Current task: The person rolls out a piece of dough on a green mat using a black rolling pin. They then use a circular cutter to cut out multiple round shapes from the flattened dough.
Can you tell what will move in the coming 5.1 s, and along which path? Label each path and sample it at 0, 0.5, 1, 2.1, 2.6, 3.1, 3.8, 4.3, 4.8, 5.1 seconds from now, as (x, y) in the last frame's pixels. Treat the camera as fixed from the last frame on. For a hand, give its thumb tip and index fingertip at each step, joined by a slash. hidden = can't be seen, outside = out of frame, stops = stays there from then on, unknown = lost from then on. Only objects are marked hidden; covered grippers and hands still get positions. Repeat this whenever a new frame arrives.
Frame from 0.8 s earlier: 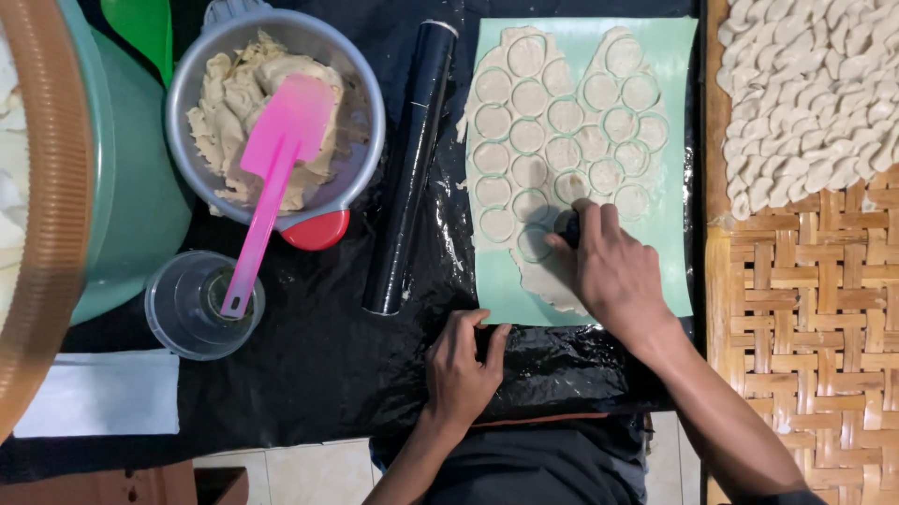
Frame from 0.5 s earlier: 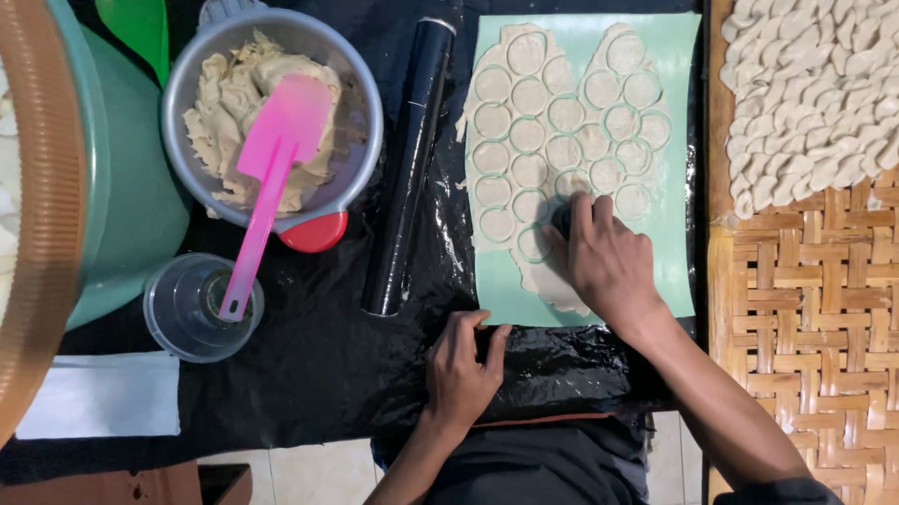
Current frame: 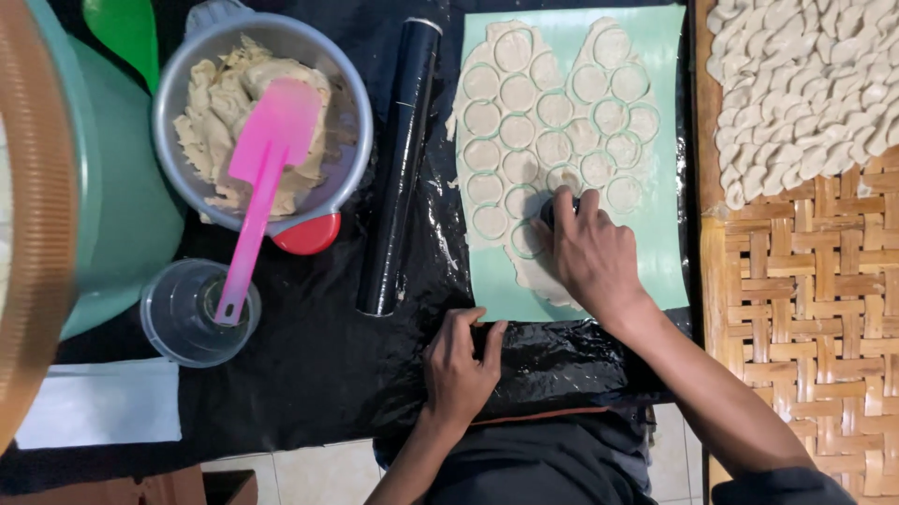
small black circular cutter: (553, 212) (610, 209) (590, 198) (592, 234) (593, 226) (583, 220) (564, 240) (554, 240) (555, 235) (628, 241)
green mat with flattened dough: (573, 164) (573, 164) (573, 164) (573, 164) (573, 164) (573, 164) (573, 164) (573, 164) (573, 164) (594, 163)
left hand: (502, 322)/(481, 314) (500, 323)/(481, 312) (500, 322)/(481, 311) (500, 301)/(480, 294) (501, 301)/(482, 292) (501, 299)/(483, 290) (501, 297)/(482, 290) (501, 298)/(482, 291) (503, 297)/(483, 290) (493, 280)/(469, 255)
right hand: (535, 224)/(567, 204) (591, 216)/(629, 186) (569, 210)/(606, 195) (575, 247)/(609, 214) (573, 238)/(609, 211) (564, 230)/(601, 214) (548, 250)/(583, 225) (545, 254)/(569, 230) (541, 247)/(573, 224) (608, 240)/(645, 224)

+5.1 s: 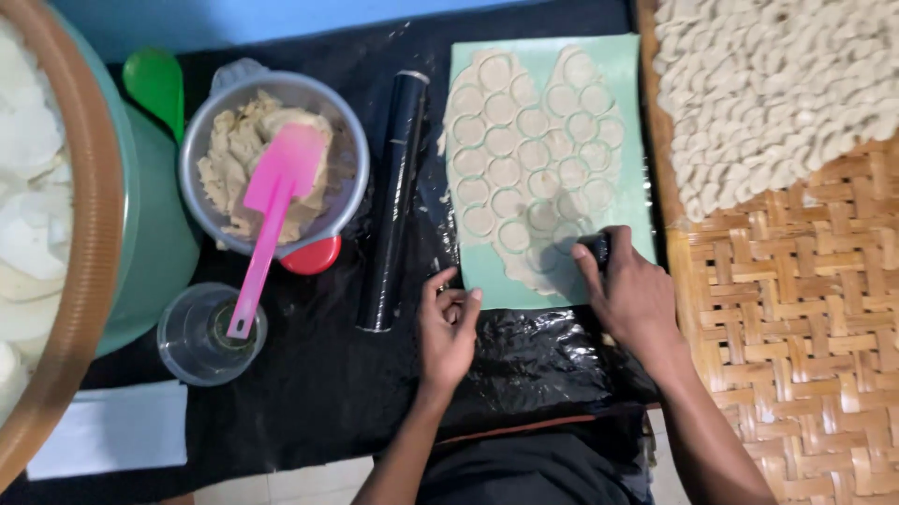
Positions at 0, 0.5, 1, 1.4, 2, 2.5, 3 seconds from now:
small black circular cutter: (594, 248) (660, 191) (607, 46) (602, 51) (611, 41) stops
green mat with flattened dough: (549, 173) (527, 220) (532, 229) (535, 223) (541, 204) stops
pink spatula: (277, 205) (277, 205) (277, 205) (277, 205) (250, 195) (331, 167) (619, 166)
left hand: (477, 294)/(454, 272) (458, 315)/(457, 267) (456, 314)/(457, 272) (457, 303)/(460, 260) (450, 284)/(444, 263) (460, 293)/(459, 254) (448, 279)/(452, 244)
right hand: (577, 249)/(609, 234) (642, 193)/(680, 167) (597, 54)/(629, 8) (581, 64)/outside (213, 257)/(217, 213) (347, 212)/(333, 199) (625, 212)/(627, 161)

